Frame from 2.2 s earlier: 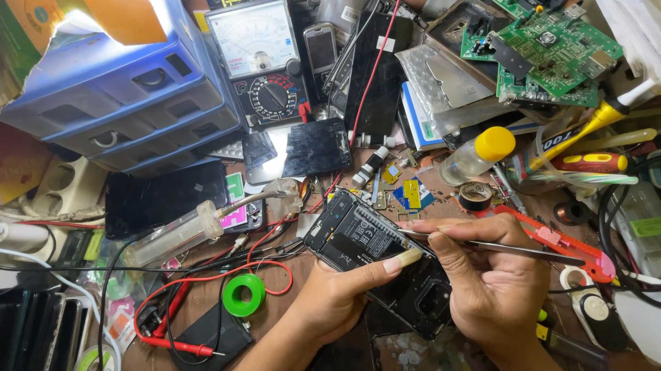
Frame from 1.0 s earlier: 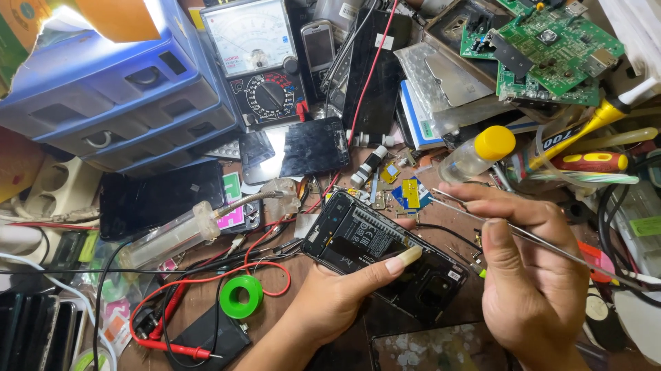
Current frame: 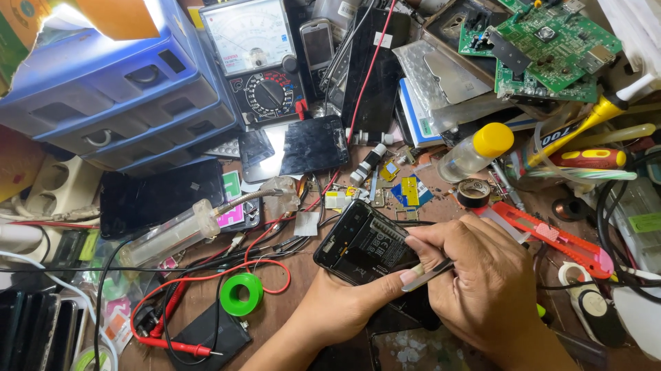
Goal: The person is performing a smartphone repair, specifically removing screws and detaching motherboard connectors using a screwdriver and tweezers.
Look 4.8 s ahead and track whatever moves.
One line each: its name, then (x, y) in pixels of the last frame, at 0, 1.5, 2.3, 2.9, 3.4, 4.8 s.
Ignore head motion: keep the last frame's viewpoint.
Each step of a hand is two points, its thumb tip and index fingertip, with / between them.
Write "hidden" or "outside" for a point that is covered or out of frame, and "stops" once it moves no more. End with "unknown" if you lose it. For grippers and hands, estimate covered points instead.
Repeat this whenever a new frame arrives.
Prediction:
black smartphone with back cover removed: (382, 264) (377, 254) (398, 273) (403, 273) (394, 289) (381, 300)
long metal tweezers: (430, 274) (506, 231) (574, 215) (496, 220) (494, 237) (475, 238)
left hand: (412, 275)/(416, 249) (394, 259)/(396, 219) (366, 243)/(391, 214) (378, 251)/(384, 217) (380, 267)/(395, 219) (379, 273)/(400, 223)
right hand: (414, 237)/(415, 238) (463, 212)/(462, 219) (531, 216)/(490, 227) (451, 236)/(452, 211) (448, 240)/(454, 230) (433, 239)/(413, 237)

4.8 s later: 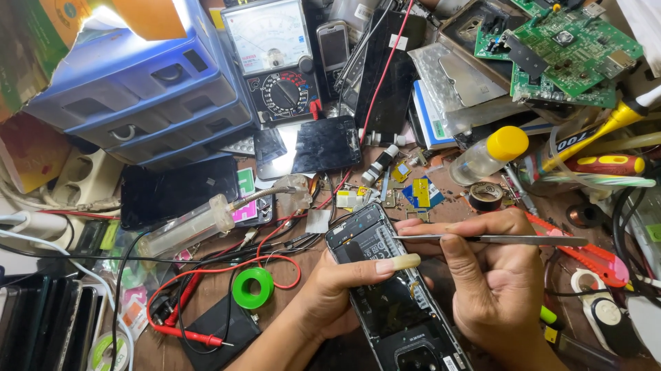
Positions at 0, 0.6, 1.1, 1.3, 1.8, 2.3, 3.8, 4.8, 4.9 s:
right hand: (447, 238)/(426, 236) (462, 238)/(471, 233) (460, 239)/(463, 236) (457, 242)/(465, 234) (446, 230)/(456, 227) (462, 242)/(471, 236) (449, 237)/(430, 235) (450, 236)/(467, 233) (452, 234)/(466, 229)

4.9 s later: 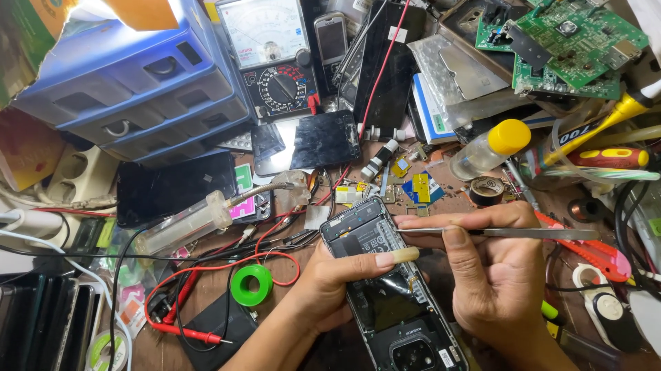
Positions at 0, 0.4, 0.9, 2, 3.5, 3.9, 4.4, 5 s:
black smartphone with back cover removed: (390, 289) (385, 292) (389, 287) (400, 282) (351, 231) (354, 233) (348, 229) (343, 227)
long metal tweezers: (498, 232) (496, 230) (495, 230) (513, 217) (446, 290) (414, 337) (402, 336) (398, 343)
left hand: (394, 263)/(406, 224) (386, 265)/(409, 226) (394, 261)/(409, 226) (404, 265)/(413, 209) (325, 202)/(386, 211) (330, 199)/(385, 207) (323, 201)/(377, 203) (328, 198)/(356, 194)
right hand: (452, 229)/(467, 224) (460, 233)/(467, 227) (450, 230)/(464, 225) (489, 218)/(481, 210) (363, 269)/(371, 239) (338, 328)/(386, 282) (333, 323)/(381, 288) (335, 317)/(379, 292)

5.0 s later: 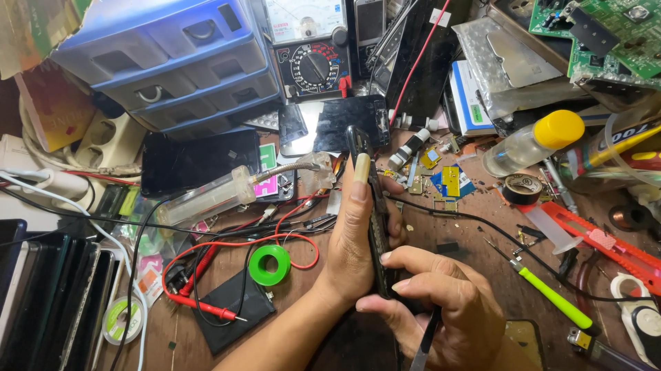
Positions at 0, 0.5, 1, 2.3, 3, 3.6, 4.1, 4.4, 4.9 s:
black smartphone with back cover removed: (374, 214) (372, 215) (372, 219) (365, 213) (341, 200) (371, 187) (367, 187) (375, 189) (372, 193)
long metal tweezers: (427, 338) (442, 351) (434, 337) (453, 340) (443, 314) (611, 297) (606, 226) (600, 231) (559, 248)
left hand: (360, 184)/(387, 183) (357, 187)/(380, 167) (349, 189)/(406, 196) (339, 184)/(385, 179) (313, 196)/(319, 145) (393, 200)/(350, 143) (396, 196)/(353, 143) (402, 203)/(363, 146) (398, 203)/(362, 151)
right hand: (360, 306)/(410, 284) (361, 306)/(423, 312) (359, 316)/(410, 281) (364, 319)/(437, 292) (424, 249)/(414, 228) (563, 250)/(526, 207) (589, 194)/(588, 192) (527, 210)/(556, 197) (508, 239)/(512, 233)

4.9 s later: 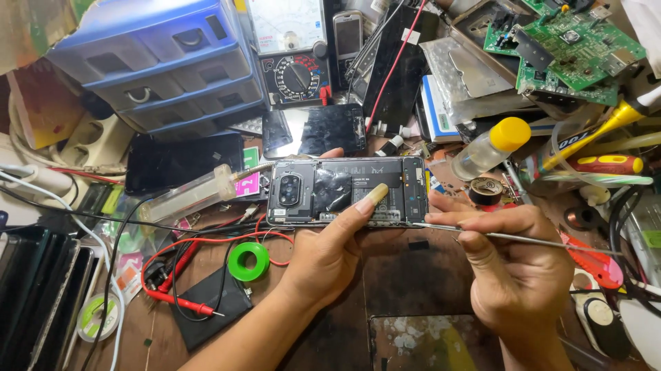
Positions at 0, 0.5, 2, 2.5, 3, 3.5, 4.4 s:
long metal tweezers: (511, 238) (504, 247) (494, 241) (505, 238) stops
left hand: (370, 200)/(339, 153) (372, 202)/(344, 156) (372, 205)/(352, 161) (370, 203)/(357, 162) (371, 201)/(354, 163) (370, 202)/(351, 162) (373, 203)/(360, 165)
right hand: (467, 231)/(472, 226) (460, 236)/(467, 235) (446, 232)/(447, 232) (459, 235)/(467, 233) (452, 233)/(455, 234) (460, 233)/(465, 230) (452, 231)/(457, 232)

